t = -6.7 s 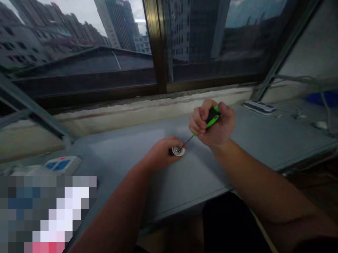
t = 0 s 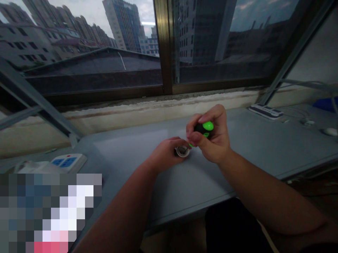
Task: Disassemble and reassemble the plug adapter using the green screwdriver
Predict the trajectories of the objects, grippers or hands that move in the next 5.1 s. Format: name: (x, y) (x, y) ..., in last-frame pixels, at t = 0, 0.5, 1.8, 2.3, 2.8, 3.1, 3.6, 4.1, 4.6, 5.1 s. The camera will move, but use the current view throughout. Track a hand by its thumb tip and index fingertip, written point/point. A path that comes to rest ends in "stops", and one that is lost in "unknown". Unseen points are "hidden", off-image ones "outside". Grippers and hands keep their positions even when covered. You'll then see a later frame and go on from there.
green and black screwdriver: (202, 132) (191, 136) (194, 135) (195, 132) (189, 135) (187, 136) (185, 139) (191, 132) (190, 134) (187, 137)
dark brown and white plug adapter: (182, 151) (182, 151) hidden (181, 151) (164, 132) (163, 133) (166, 136) (168, 139) (176, 144) (175, 144)
right hand: (194, 138)/(202, 124) (197, 137)/(187, 127) (205, 129)/(194, 124) (210, 121)/(195, 119) unknown

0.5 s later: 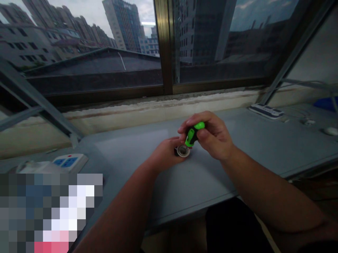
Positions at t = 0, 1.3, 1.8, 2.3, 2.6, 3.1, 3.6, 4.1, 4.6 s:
green and black screwdriver: (192, 136) (195, 134) (196, 131) (189, 135) (187, 135) (185, 139) (191, 132) (191, 134) (187, 137)
dark brown and white plug adapter: (182, 150) hidden (182, 150) (164, 131) (163, 133) (167, 136) (169, 139) (177, 144) (176, 144)
right hand: (198, 137)/(188, 126) (206, 128)/(195, 124) (211, 121)/(196, 118) unknown

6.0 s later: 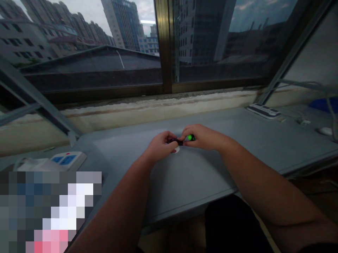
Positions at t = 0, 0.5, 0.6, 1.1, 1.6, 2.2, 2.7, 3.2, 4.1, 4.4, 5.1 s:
green and black screwdriver: (190, 138) (190, 138) (190, 137) (194, 131) (216, 119) (210, 124) (201, 118) (198, 119) (204, 122) (204, 123) (201, 120)
dark brown and white plug adapter: (175, 143) (175, 143) (175, 142) (175, 142) (180, 146) (181, 147) (182, 148) stops
left hand: (178, 145)/(177, 141) (178, 145)/(177, 141) (178, 145)/(177, 141) (178, 144)/(179, 140) (182, 148)/(187, 145) (183, 149)/(188, 146) (184, 150)/(189, 147) (187, 152)/(192, 149) stops
right hand: (184, 144)/(179, 143) (185, 143)/(179, 143) (185, 144)/(179, 144) (186, 134)/(179, 133) (245, 84)/(225, 97) (231, 89)/(217, 102) (208, 108)/(213, 96) (207, 113)/(203, 91) (210, 114)/(206, 99) (202, 119)/(207, 101) (211, 106)/(206, 96)

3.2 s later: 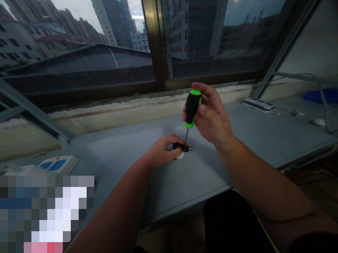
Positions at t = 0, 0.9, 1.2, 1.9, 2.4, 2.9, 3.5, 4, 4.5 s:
green and black screwdriver: (191, 117) (197, 120) (196, 120) (194, 116) (189, 118) (189, 117) (186, 121) (186, 119) (187, 109)
right hand: (198, 110)/(194, 87) (202, 111)/(197, 95) (193, 116)/(198, 98) (202, 103)/(196, 92) (186, 103)/(184, 96) (179, 99)/(186, 95) (172, 109)/(181, 99) (174, 107)/(175, 99) (179, 115)/(184, 89)

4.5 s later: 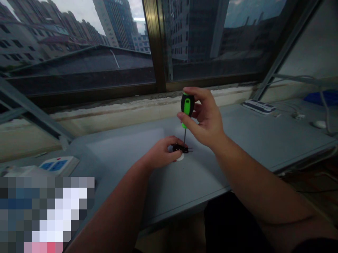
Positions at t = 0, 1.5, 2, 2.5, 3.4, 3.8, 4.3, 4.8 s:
green and black screwdriver: (186, 112) (194, 135) stops
left hand: (181, 153)/(187, 149) (153, 132)/(144, 133) (153, 131)/(147, 130) (158, 132)/(154, 133) (169, 140)/(168, 139) (169, 141)/(168, 139) (174, 137)/(173, 138) (186, 152)/(186, 146)
right hand: (179, 117)/(184, 91) (185, 127)/(184, 122) (188, 121)/(190, 119) (196, 111)/(198, 116) (196, 115)/(203, 119) stops

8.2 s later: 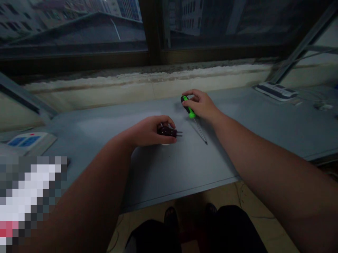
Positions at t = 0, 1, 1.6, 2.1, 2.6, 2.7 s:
green and black screwdriver: (192, 114) (189, 86) (179, 92) (184, 94) (186, 89) (185, 91)
dark brown and white plug adapter: (167, 132) (174, 131) (177, 133) stops
left hand: (177, 142)/(175, 132) (182, 141)/(184, 135) (183, 141)/(187, 134) stops
right hand: (183, 104)/(182, 97) (202, 74)/(214, 47) (201, 79)/(216, 32) (216, 70)/(218, 42) (223, 57)/(208, 36) (222, 55)/(208, 37)

